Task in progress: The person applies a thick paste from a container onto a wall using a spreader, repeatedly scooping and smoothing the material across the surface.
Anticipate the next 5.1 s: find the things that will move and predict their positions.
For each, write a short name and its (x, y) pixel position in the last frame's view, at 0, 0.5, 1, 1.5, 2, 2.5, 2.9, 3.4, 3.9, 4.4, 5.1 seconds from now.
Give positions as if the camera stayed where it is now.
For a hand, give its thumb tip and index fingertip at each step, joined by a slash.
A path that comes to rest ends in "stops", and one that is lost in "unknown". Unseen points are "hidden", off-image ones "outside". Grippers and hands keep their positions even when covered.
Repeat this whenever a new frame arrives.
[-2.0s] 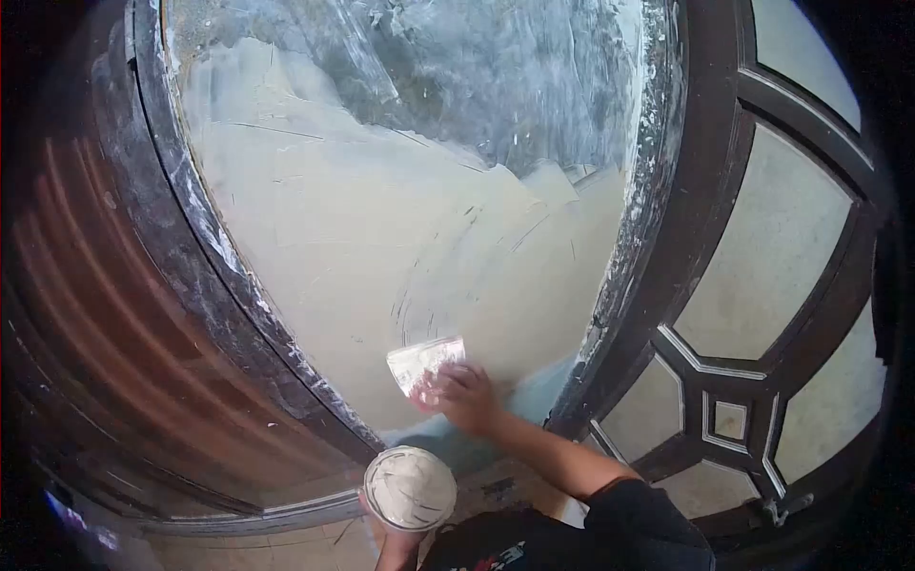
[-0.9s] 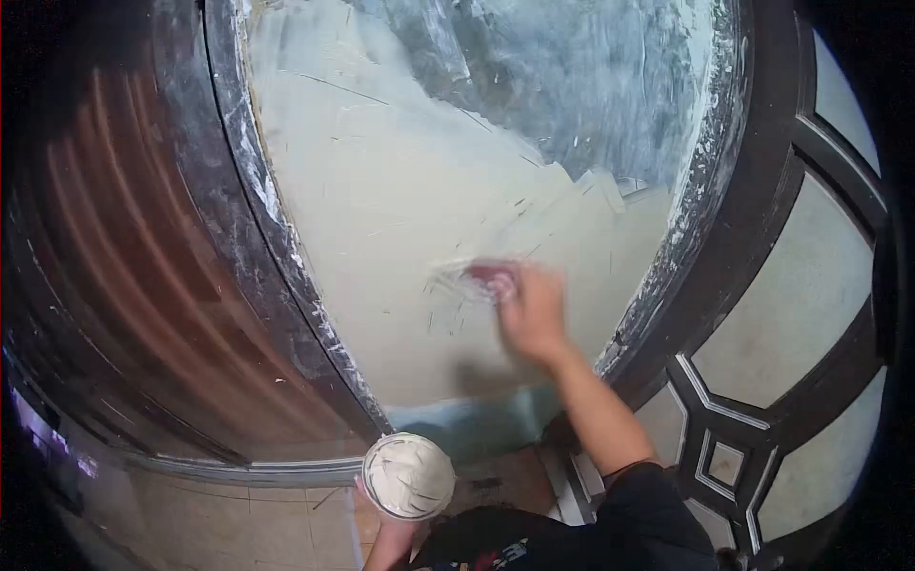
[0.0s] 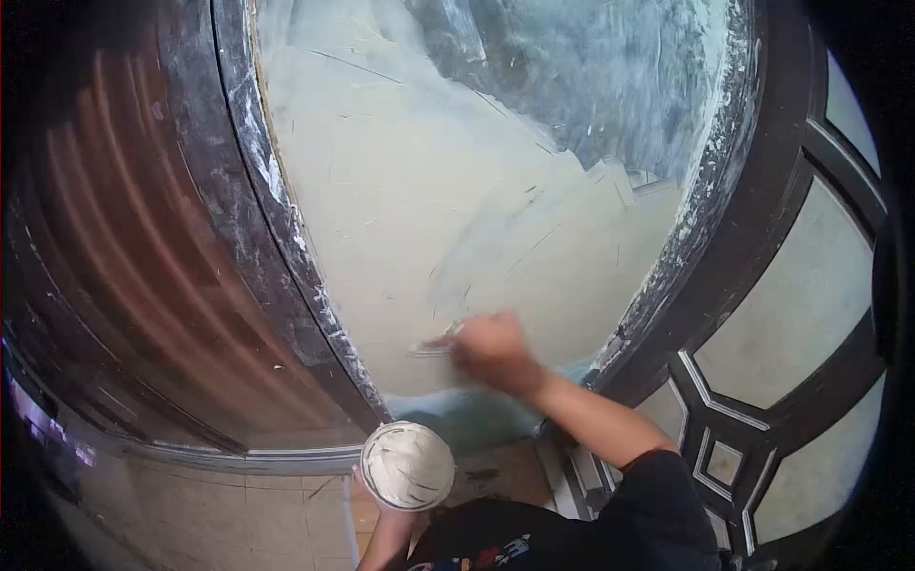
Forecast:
round tub of white paste: (407, 467) (412, 468) (402, 471) (411, 463) (423, 459) (468, 427) (511, 438) (538, 421) (540, 412) (516, 413) (482, 415)
red plastic spreader: (439, 341) (460, 286) (539, 238) (625, 219) (659, 199) (532, 384) (548, 350) (572, 378) (599, 352) (570, 355) (528, 360)
left hand: (349, 468)/(393, 434) (353, 469)/(394, 435) (348, 472)/(389, 439) (352, 463)/(395, 431) (367, 458)/(415, 425) (402, 419)/(455, 381) (446, 438)/(496, 395) (465, 415)/(528, 370) (482, 415)/(521, 371) unknown
right hand: (459, 350)/(459, 344) (485, 292)/(491, 278) (545, 234)/(561, 222) (625, 223)/(635, 218) (672, 197)/(680, 196) (542, 368)/(537, 356) (565, 340)/(562, 322) (574, 386)/(583, 373) (615, 358)/(617, 347) (586, 350)/(583, 333) (548, 356)/(545, 335)

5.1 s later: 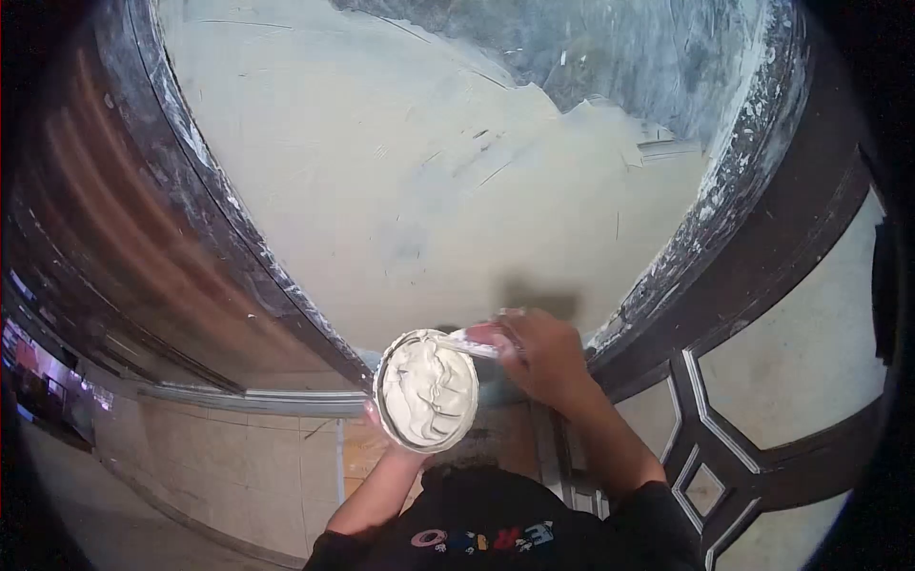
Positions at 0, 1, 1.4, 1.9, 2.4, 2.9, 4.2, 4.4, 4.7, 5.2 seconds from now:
round tub of white paste: (426, 391) (397, 394) (383, 405) (394, 409) (400, 426) (409, 433) (444, 420) (433, 415) (416, 410) (413, 407)
red plastic spreader: (478, 341) (418, 371) (454, 354) (464, 386) (627, 289) (695, 144) (617, 86) (618, 18) (665, 4) (667, 92)
left hand: (348, 398)/(406, 342) (327, 396)/(386, 346) (312, 413)/(374, 353) (326, 408)/(382, 363) (336, 417)/(397, 383) (343, 430)/(406, 388) (379, 415)/(445, 377) (369, 409)/(430, 371) (350, 402)/(404, 369) (353, 396)/(405, 365)
right hand: (503, 340)/(503, 314) (442, 373)/(430, 348) (472, 359)/(470, 328) (479, 400)/(487, 387) (632, 295)/(655, 278) (696, 146)/(720, 121) (610, 95)/(642, 56) (614, 21)/outside (688, 24)/(711, 4) (661, 142)/(664, 123)

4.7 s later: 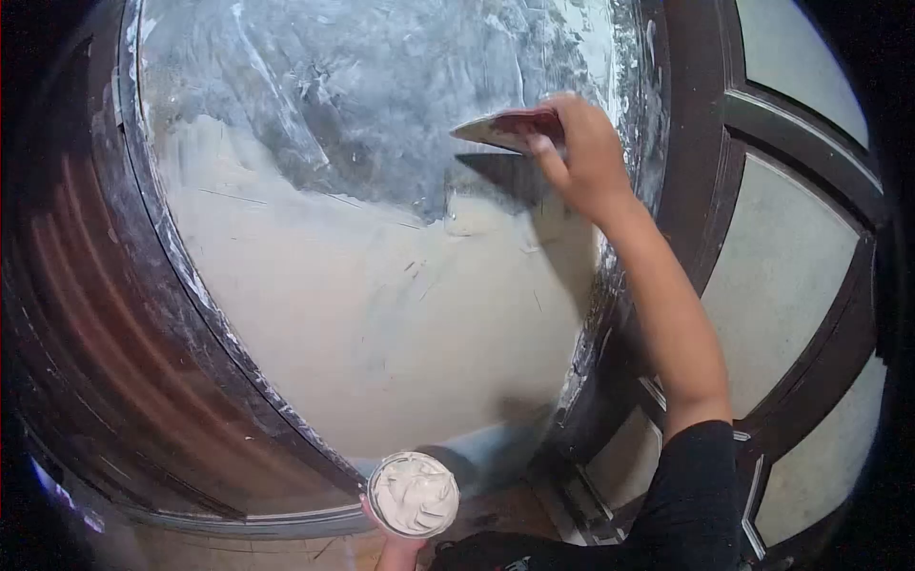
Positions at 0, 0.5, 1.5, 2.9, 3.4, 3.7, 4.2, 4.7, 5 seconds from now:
round tub of white paste: (412, 494) (408, 492) (409, 498) (424, 496) (439, 494) (434, 497) (425, 503) (417, 508) (411, 510)
red plastic spreader: (510, 130) (537, 187) (539, 208) (539, 362) (532, 273) (531, 407) (523, 249) (535, 293) (468, 271)
left hand: (353, 498)/(393, 463) (353, 491)/(392, 460) (354, 497)/(397, 463) (370, 497)/(418, 464) (379, 492)/(423, 464) unknown
right hand: (530, 137)/(543, 112) (542, 228)/(539, 214) (552, 242)/(541, 223) (534, 389)/(529, 376) (528, 315)/(519, 296) (527, 426)/(521, 419) (520, 287)/(511, 273) (532, 333)/(522, 311) (466, 314)/(446, 294)

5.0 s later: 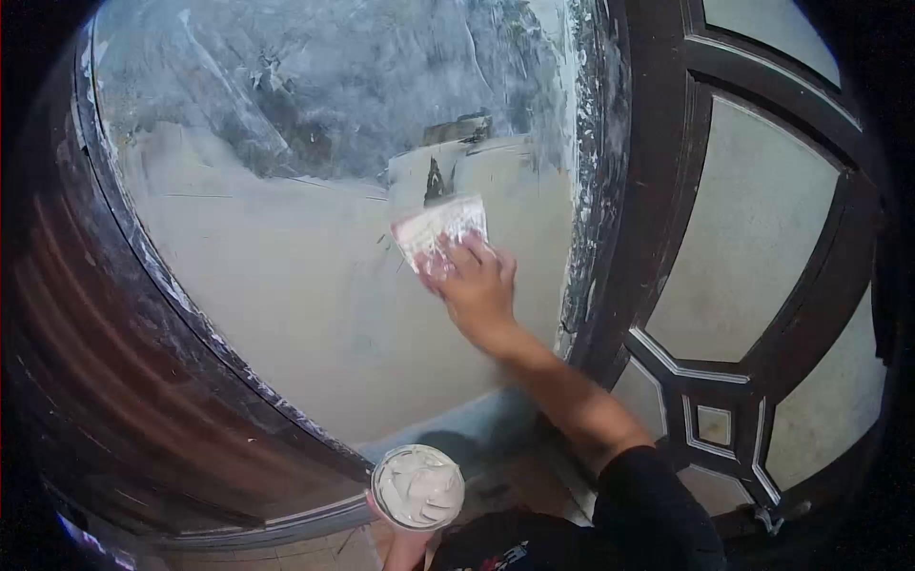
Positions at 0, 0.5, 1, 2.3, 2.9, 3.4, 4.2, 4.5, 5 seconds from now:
round tub of white paste: (417, 487) (388, 495) (371, 497) (351, 500) (345, 506) (343, 513) (362, 506) (354, 508) (347, 517)
red plastic spreader: (440, 237) (475, 281) (449, 401) (347, 354) (307, 348) (408, 448) (445, 417) (407, 275) (413, 427)
left hand: (363, 492)/(403, 454) (335, 498)/(376, 463) (321, 497)/(359, 469) (303, 503)/(340, 473) (302, 508)/(336, 480) (302, 518)/(330, 489) (321, 503)/(360, 481) (310, 509)/(350, 483) (304, 520)/(339, 492)
right hand: (443, 280)/(421, 263) (478, 322)/(461, 303) (452, 420)/(434, 411) (353, 386)/(333, 373) (315, 391)/(295, 380) (414, 466)/(403, 458) (453, 434)/(443, 425) (422, 318)/(402, 291) (425, 449)/(410, 443)

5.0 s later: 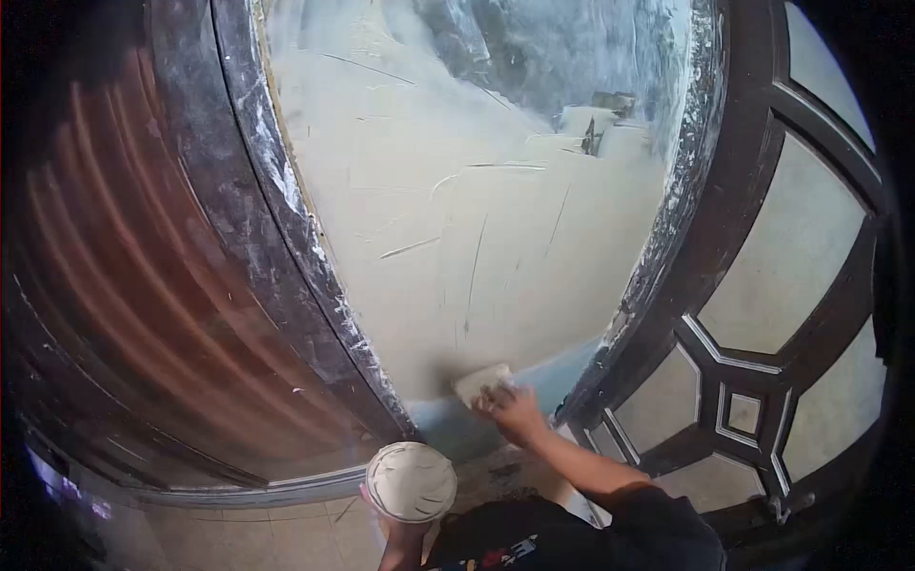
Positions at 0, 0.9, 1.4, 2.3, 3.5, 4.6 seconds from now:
round tub of white paste: (410, 482) (440, 490) (467, 503) (518, 517) (423, 538) (491, 472)
red plastic spreader: (485, 387) (469, 318) (493, 395) (535, 235) (464, 382) (525, 418)
left hand: (360, 487)/(402, 454) (392, 502)/(420, 463) (415, 517)/(448, 476) (468, 538)/(500, 492) (369, 550)/(404, 509) (428, 472)/(481, 431)
right hand: (493, 411)/(480, 403) (472, 362)/(459, 342) (501, 415)/(483, 407) (539, 282)/(518, 263) (471, 406)/(451, 400) (553, 418)/(542, 409)

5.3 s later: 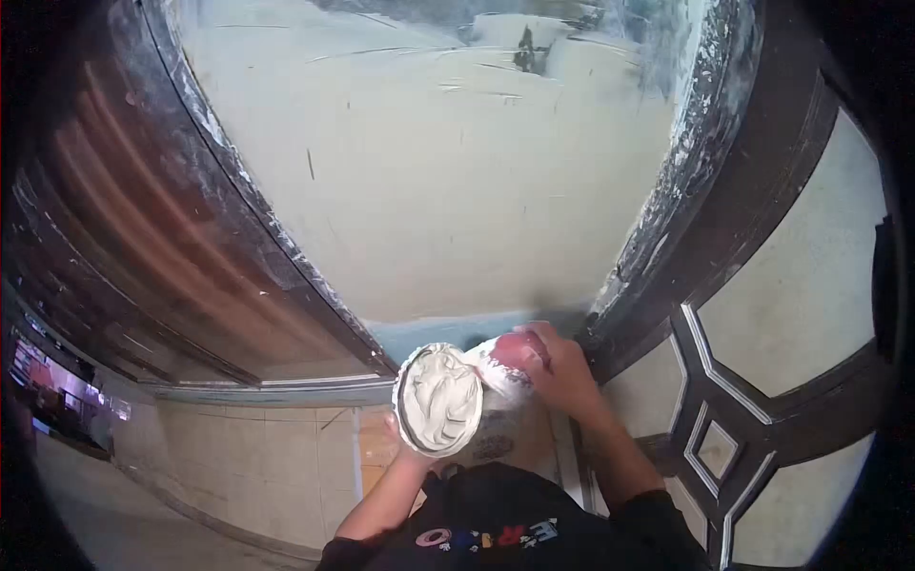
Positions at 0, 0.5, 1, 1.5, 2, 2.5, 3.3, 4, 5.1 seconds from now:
round tub of white paste: (439, 400) (465, 405) (478, 411) (475, 402) (437, 406) (371, 384) (351, 380) (361, 384) (384, 421)
red plastic spreader: (508, 358) (513, 359) (523, 373) (542, 349) (511, 339) (449, 349) (366, 361) (423, 361) (464, 351)
left hand: (377, 408)/(429, 359) (422, 424)/(463, 361) (435, 393)/(473, 375) (417, 385)/(474, 361) (372, 385)/(445, 359) (307, 386)/(366, 340) (287, 392)/(340, 338) (299, 386)/(348, 342) (327, 407)/(382, 380)
right hand: (529, 353)/(524, 330) (537, 352)/(531, 330) (544, 359)/(537, 345) (558, 352)/(563, 342) (514, 375)/(518, 367) (471, 342)/(475, 316) (387, 364)/(382, 343) (462, 371)/(446, 361) (485, 354)/(492, 316)

